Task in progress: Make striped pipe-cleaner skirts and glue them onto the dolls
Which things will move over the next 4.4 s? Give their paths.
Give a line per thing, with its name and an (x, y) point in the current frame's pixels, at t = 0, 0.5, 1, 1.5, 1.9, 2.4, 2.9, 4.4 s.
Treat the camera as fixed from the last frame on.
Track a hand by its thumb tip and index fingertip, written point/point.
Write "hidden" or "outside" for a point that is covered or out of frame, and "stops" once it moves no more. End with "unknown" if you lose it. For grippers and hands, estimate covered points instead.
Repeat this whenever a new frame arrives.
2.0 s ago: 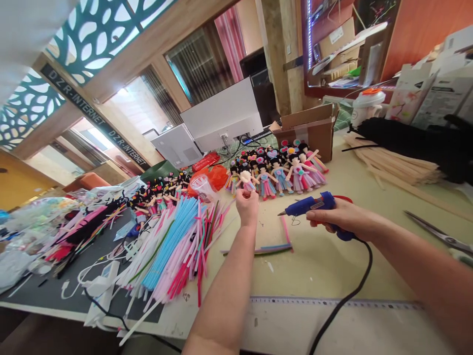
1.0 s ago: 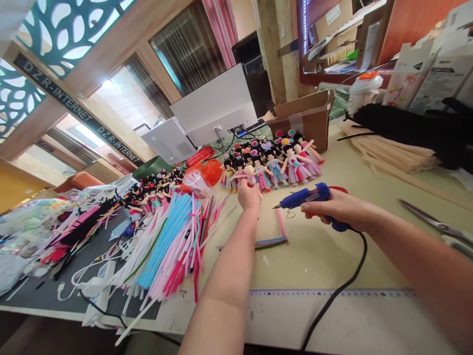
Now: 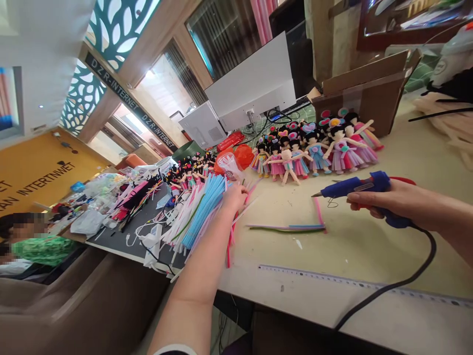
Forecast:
blue hot glue gun: (366, 185) (366, 186) (365, 185) (358, 175) (337, 175) (338, 181) (339, 183) (346, 186)
left hand: (244, 196)/(248, 195) (245, 198)/(245, 196) (240, 195)/(241, 194) (290, 188)/(290, 193) (362, 199)/(344, 202) (373, 202)/(348, 204) (371, 207)/(351, 208) (384, 214)/(357, 212)
right hand: (342, 196)/(352, 206) (342, 197)/(354, 207) (342, 198)/(353, 207) (341, 182)/(339, 189) (340, 196)/(339, 177) unknown

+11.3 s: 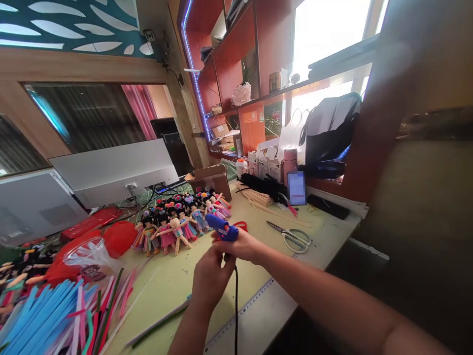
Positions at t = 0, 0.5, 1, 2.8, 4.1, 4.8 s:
blue hot glue gun: (224, 230) (209, 229) (216, 240) (209, 242) (227, 245) (227, 244)
left hand: (230, 252)/(227, 256) (180, 259)/(182, 261) (187, 262)/(186, 257) unknown
right hand: (210, 246)/(214, 240) (197, 245)/(201, 242) (206, 255)/(206, 253) (199, 258)/(202, 253) (222, 259)/(234, 258) (222, 259)/(233, 258)

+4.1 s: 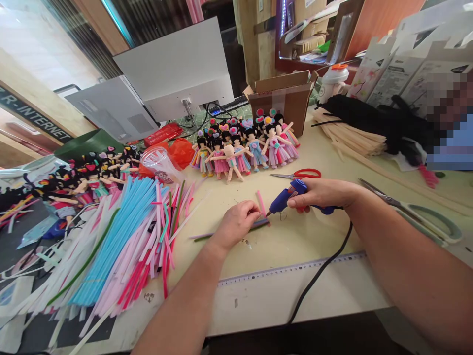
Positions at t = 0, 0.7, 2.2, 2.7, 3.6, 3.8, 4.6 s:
right hand: (284, 208)/(296, 209) (283, 207)/(295, 209) (282, 208)/(294, 209) (283, 208)/(295, 207) (283, 207)/(292, 207) (283, 206)/(288, 206) (281, 208)/(286, 208)

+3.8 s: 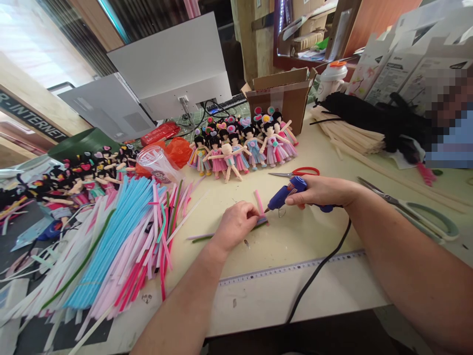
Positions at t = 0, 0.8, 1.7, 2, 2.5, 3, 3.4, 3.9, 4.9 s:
blue hot glue gun: (291, 188) (283, 192) (289, 191) (288, 193) (287, 193) (284, 192) (283, 191) (282, 193) (292, 195)
right hand: (281, 206)/(286, 205) (279, 208)/(284, 207) (280, 207)/(286, 208) (279, 209)/(287, 208) (279, 209)/(286, 209) (278, 209)/(281, 206) (277, 210)/(282, 207) (278, 211)/(285, 209) (283, 208)/(299, 208)

